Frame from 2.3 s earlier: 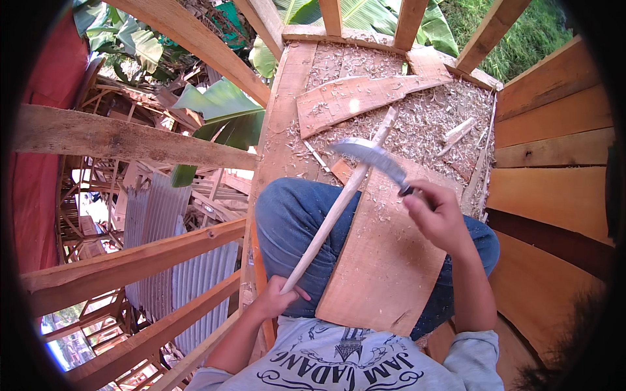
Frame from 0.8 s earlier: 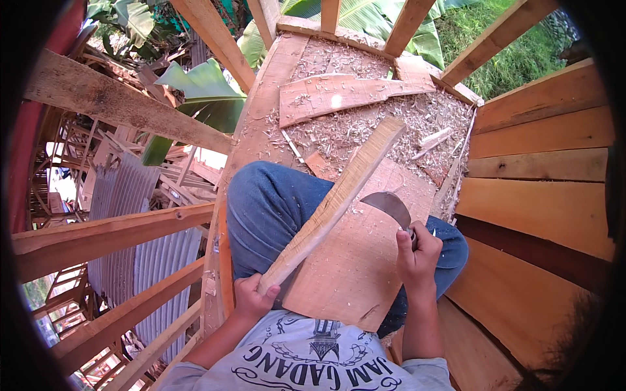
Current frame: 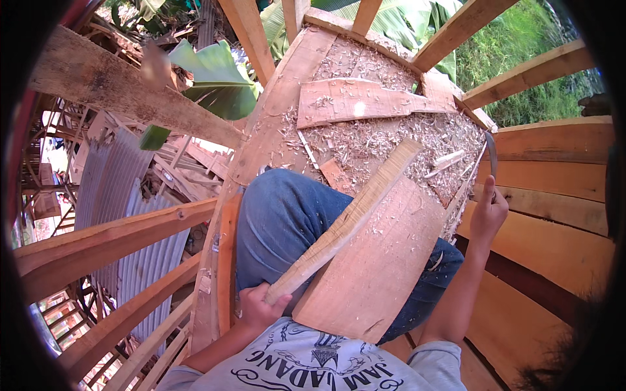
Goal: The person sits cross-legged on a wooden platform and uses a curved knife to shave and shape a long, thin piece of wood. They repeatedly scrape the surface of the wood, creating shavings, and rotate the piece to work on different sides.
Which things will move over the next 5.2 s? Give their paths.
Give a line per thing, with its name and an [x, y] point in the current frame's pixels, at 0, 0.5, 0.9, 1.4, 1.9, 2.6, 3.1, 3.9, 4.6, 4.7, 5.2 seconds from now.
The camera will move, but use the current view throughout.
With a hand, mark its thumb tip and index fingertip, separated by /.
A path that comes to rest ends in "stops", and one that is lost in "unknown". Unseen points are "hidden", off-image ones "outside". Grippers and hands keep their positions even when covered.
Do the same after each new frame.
long thin wooden stick: [347, 223] [343, 219] [344, 221] [343, 220] [344, 215] [330, 217] [335, 217] [335, 216] [324, 212] stops
curved knife: [493, 161] [446, 152] [390, 200] [379, 208] [484, 170] [411, 192] [433, 157] [433, 138] [353, 222] [377, 189] [401, 192]
left hand: [293, 298]/[270, 301] [294, 298]/[270, 303] [294, 300]/[270, 304] [293, 298]/[274, 299] [291, 297]/[276, 292] [281, 299]/[268, 301] [284, 300]/[269, 298] [288, 297]/[270, 298] [275, 292]/[266, 298] stops
right hand: [480, 177]/[477, 204] [445, 170]/[455, 193] [396, 213]/[427, 226] [389, 221]/[422, 233] [478, 185]/[481, 212] [418, 206]/[437, 224] [438, 175]/[446, 197] [445, 156]/[458, 181] [372, 232]/[398, 245] [379, 206]/[405, 222] [406, 209]/[422, 226]

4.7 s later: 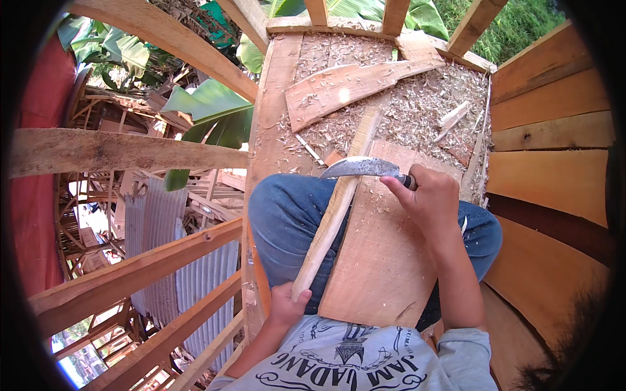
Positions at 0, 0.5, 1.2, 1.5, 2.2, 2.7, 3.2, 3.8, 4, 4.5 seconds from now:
curved knife: [373, 167] [399, 164] [387, 133] [381, 140] [357, 164] [392, 130] [388, 150] [396, 164] [404, 157] [389, 179]
left hand: [310, 289]/[305, 296] [308, 289]/[303, 298] [307, 286]/[303, 298] [308, 285]/[304, 297] [302, 285]/[298, 300] [300, 284]/[297, 300] [282, 288]/[278, 299] stops
right hand: [378, 184]/[414, 194] [406, 180]/[434, 194] [386, 162]/[418, 178] [386, 156]/[417, 171] [374, 167]/[408, 172] [392, 153]/[419, 163] [416, 205]/[414, 189] [421, 220]/[414, 208] [422, 216]/[416, 206] [406, 232]/[407, 210]

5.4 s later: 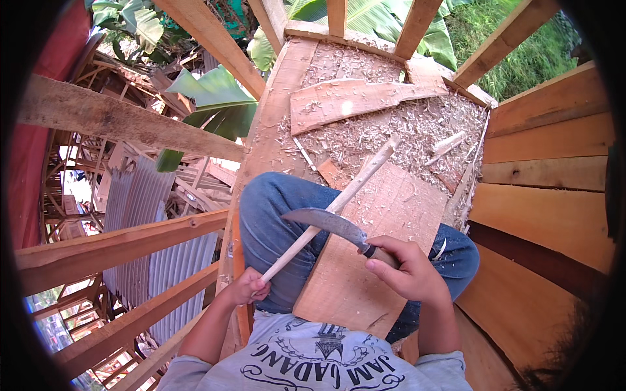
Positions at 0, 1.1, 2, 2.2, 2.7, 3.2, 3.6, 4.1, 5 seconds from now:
long thin wooden stick: [330, 213] [322, 214] [327, 212] [328, 209] [333, 208] [338, 208] [325, 206] [328, 203] [332, 200]
curved knife: [339, 226] [450, 184] [359, 214] [359, 208] [443, 150] [470, 130] [354, 183] [385, 143] [351, 176]
left hand: [261, 281]/[253, 293] [257, 279]/[252, 291] [259, 275]/[253, 292] [259, 276]/[254, 293] [268, 279]/[258, 295] [272, 282]/[266, 298] [280, 288]/[273, 301] [286, 283]/[280, 297] [285, 281]/[279, 299]
right hand: [378, 252]/[379, 233] [437, 229]/[432, 221] [374, 245]/[379, 238] [369, 232]/[386, 237] [436, 171]/[443, 195] [464, 147]/[468, 178] [363, 195]/[396, 207] [386, 160]/[416, 182] [371, 179]/[396, 193]

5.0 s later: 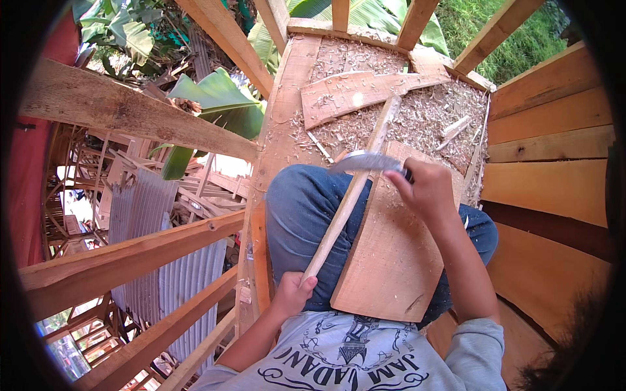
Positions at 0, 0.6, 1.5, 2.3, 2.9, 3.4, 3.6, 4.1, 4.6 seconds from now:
curved knife: [376, 162] [435, 121] [406, 166] [391, 127] [394, 124] [351, 189] [372, 160] [401, 119] [398, 116]
right hand: [397, 163]/[419, 176] [442, 140]/[448, 167] [417, 172]/[434, 190] [394, 143]/[410, 159] [401, 140]/[418, 158] [373, 184]/[397, 182] [382, 172]/[399, 179] [402, 139]/[419, 157] [405, 131]/[418, 142]

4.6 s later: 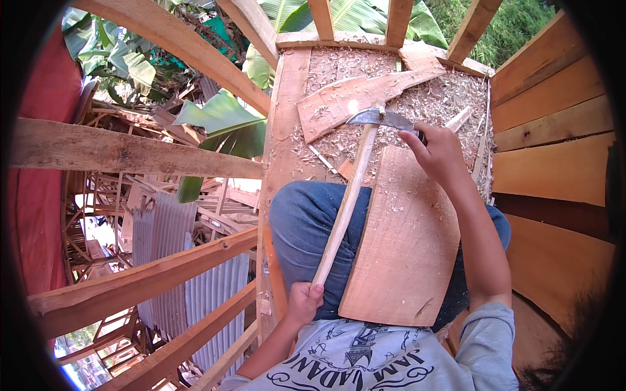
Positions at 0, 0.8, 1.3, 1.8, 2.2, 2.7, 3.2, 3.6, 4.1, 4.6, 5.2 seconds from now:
long thin wooden stick: [350, 198] [346, 200] [344, 198] [354, 200] [352, 205] [354, 202] [345, 206] [337, 205] [337, 206] [339, 205] [435, 242]
curved knife: [389, 119] [431, 134] [377, 133] [390, 120] [364, 167] [408, 102] [366, 183] [388, 128] [395, 113] [426, 151] [514, 214]
left hand: [320, 284]/[318, 303] [316, 286]/[312, 304] [330, 286]/[321, 301] [333, 286]/[325, 299] [330, 288]/[322, 303] [330, 287]/[321, 303] [302, 282]/[303, 304] [293, 277]/[297, 301] [296, 282]/[299, 304] [294, 286]/[293, 300] [343, 314]/[335, 326]
right hand: [398, 134]/[415, 142] [434, 155]/[434, 173] [388, 148]/[416, 155] [401, 131]/[431, 141] [376, 174]/[408, 169] [419, 118]/[438, 137] [389, 183]/[406, 190] [399, 143]/[419, 157] [405, 129]/[422, 152] [426, 173]/[425, 196] [466, 238]/[462, 242]

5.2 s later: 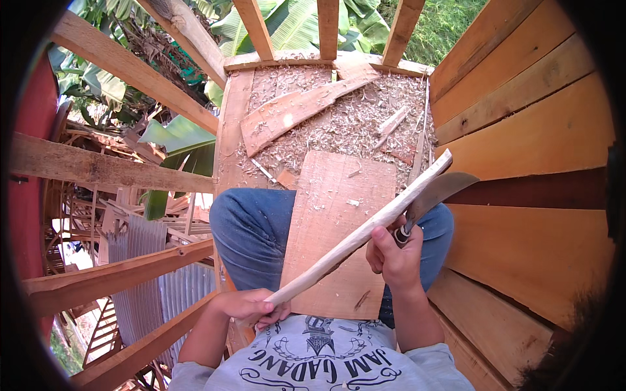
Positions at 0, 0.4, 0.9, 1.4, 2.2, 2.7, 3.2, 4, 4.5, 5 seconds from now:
long thin wooden stick: [360, 236] [386, 239] [372, 206] [382, 206] [380, 202] [385, 216] [370, 188] [351, 177] [370, 174] [379, 176]
curved knife: [429, 196] [466, 200] [369, 252] [374, 240] [375, 244] [437, 180] [352, 252] [365, 246] [368, 239] [354, 259]
left hand: [270, 304]/[274, 320] [316, 311]/[303, 314] [330, 293]/[324, 297] [340, 297]/[334, 298] [333, 291]/[324, 277] [330, 306]/[320, 297] [325, 291]/[311, 275] [311, 278]/[300, 262] [326, 292]/[310, 269] [327, 292]/[309, 268]
right hand: [375, 224]/[375, 230] [435, 221]/[410, 227] [371, 265]/[393, 264] [372, 249]/[414, 244] [370, 256]/[416, 249] [430, 197]/[443, 221] [349, 269]/[391, 266] [368, 257]/[405, 260] [374, 235]/[418, 241] [355, 270]/[402, 267]

